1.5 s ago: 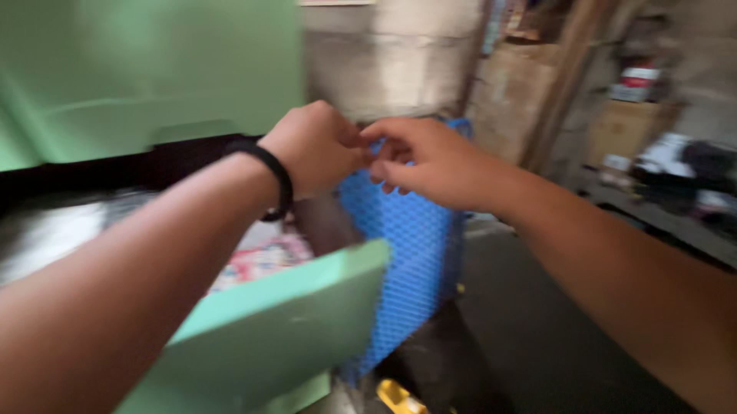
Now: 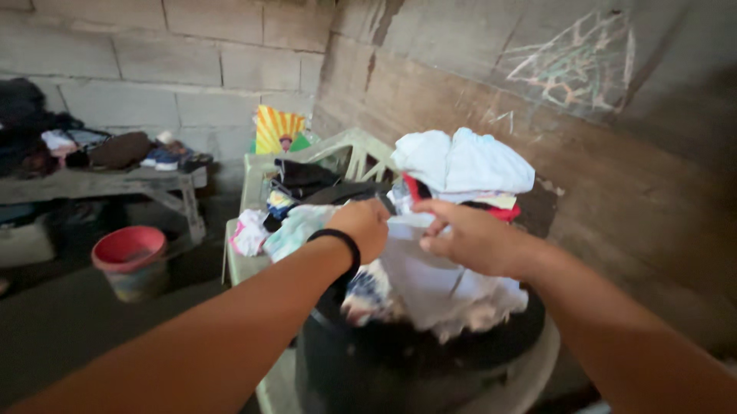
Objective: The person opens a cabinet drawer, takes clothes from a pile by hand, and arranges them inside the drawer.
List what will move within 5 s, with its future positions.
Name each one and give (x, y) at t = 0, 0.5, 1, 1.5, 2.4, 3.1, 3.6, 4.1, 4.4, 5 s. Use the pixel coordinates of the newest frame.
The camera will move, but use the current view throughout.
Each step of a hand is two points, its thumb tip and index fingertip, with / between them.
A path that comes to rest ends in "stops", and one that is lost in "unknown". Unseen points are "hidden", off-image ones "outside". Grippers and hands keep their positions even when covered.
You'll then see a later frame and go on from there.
pale lavender ruffled garment: (443, 282) (448, 273) (441, 182) outside hidden hidden hidden hidden hidden hidden
left hand: (384, 217)/(387, 218) (405, 230)/(397, 214) (306, 164)/(387, 171) outside/(190, 396) unknown
right hand: (428, 246)/(413, 211) (439, 226)/(412, 199) (442, 124)/(403, 104) (308, 114)/(217, 220) unknown

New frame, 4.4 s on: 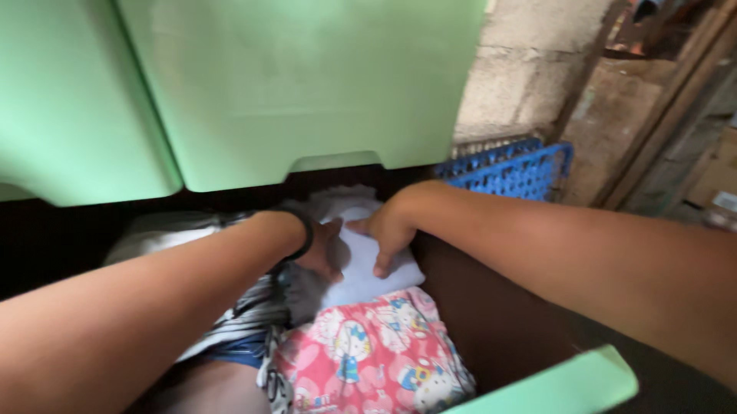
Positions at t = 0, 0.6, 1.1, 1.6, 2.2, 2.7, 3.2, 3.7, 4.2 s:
left hand: (340, 284)/(338, 217) outside/(703, 247) outside unknown
right hand: (382, 278)/(351, 220) outside/(736, 246) unknown

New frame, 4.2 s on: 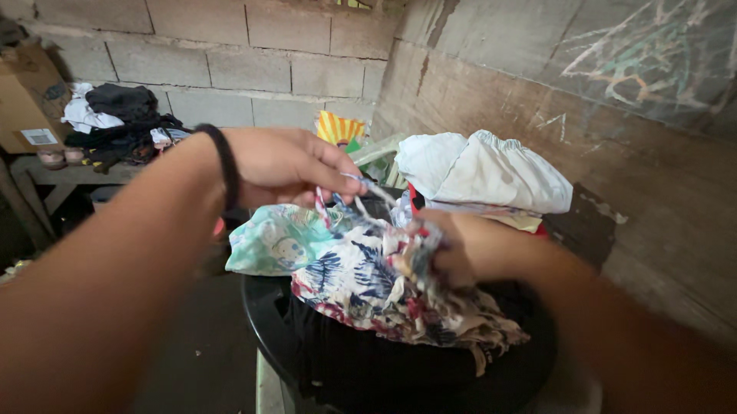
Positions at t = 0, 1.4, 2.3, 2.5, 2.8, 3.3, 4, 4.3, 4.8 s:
cream floral print garment: (397, 287) (391, 290) outside hidden hidden hidden hidden hidden hidden
left hand: (354, 189)/(359, 193) (372, 244)/(364, 219) outside/(68, 277) outside unknown
right hand: (434, 271)/(416, 240) (410, 240)/(398, 217) (161, 242)/(146, 206) outside unknown

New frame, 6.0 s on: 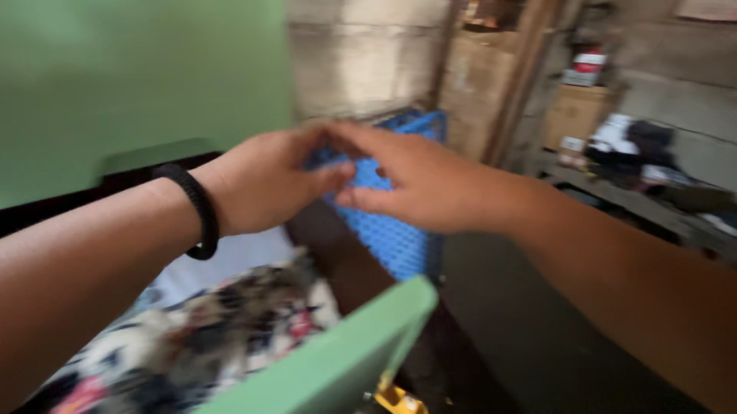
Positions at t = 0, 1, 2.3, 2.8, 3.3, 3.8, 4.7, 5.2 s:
black shorts with light trim: hidden outside outside outside outside outside (139, 229) (113, 221)
left hand: (349, 173)/(343, 142) outside outside outside outside (702, 242)/(659, 240) (93, 209)/(90, 226) (127, 222)/(89, 149)
right hand: (343, 205)/(326, 127) outside outside outside outside outside (215, 181)/(166, 171) (137, 215)/(133, 159)

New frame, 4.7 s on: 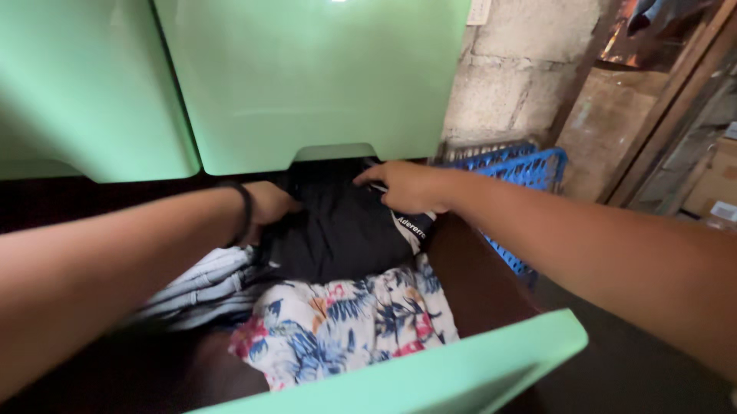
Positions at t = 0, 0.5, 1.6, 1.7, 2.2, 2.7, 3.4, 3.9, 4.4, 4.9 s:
left hand: (301, 205)/(291, 217) (329, 220)/(315, 163) outside outside unknown
right hand: (393, 200)/(357, 186) (329, 216)/(331, 173) outside outside unknown

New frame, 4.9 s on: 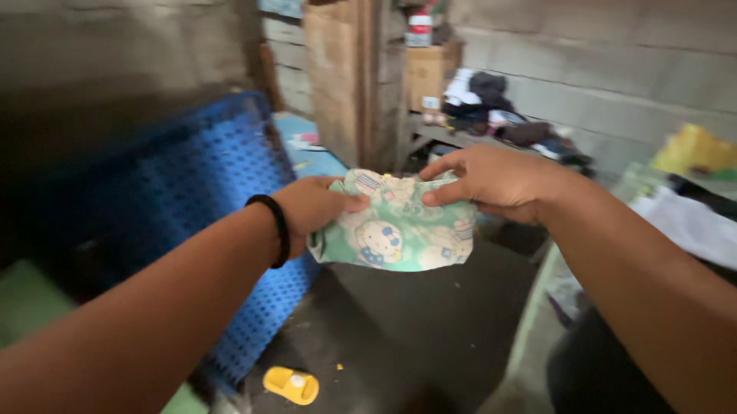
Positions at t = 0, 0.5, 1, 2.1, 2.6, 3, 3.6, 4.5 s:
mint green Hello Kitty shorts: (394, 222) (207, 205) outside outside outside outside hidden hidden
pale pink folded garment: (685, 224) (685, 224) (685, 224) (685, 224) (685, 224) (685, 224) (685, 224) (695, 243)
left hand: (366, 203)/(373, 198) (158, 179)/(166, 148) outside outside outside outside (351, 213)/(355, 218) (650, 243)/(627, 232)
right hand: (422, 202)/(421, 182) (268, 158)/(259, 134) outside outside outside outside (354, 210)/(347, 192) (735, 252)/outside

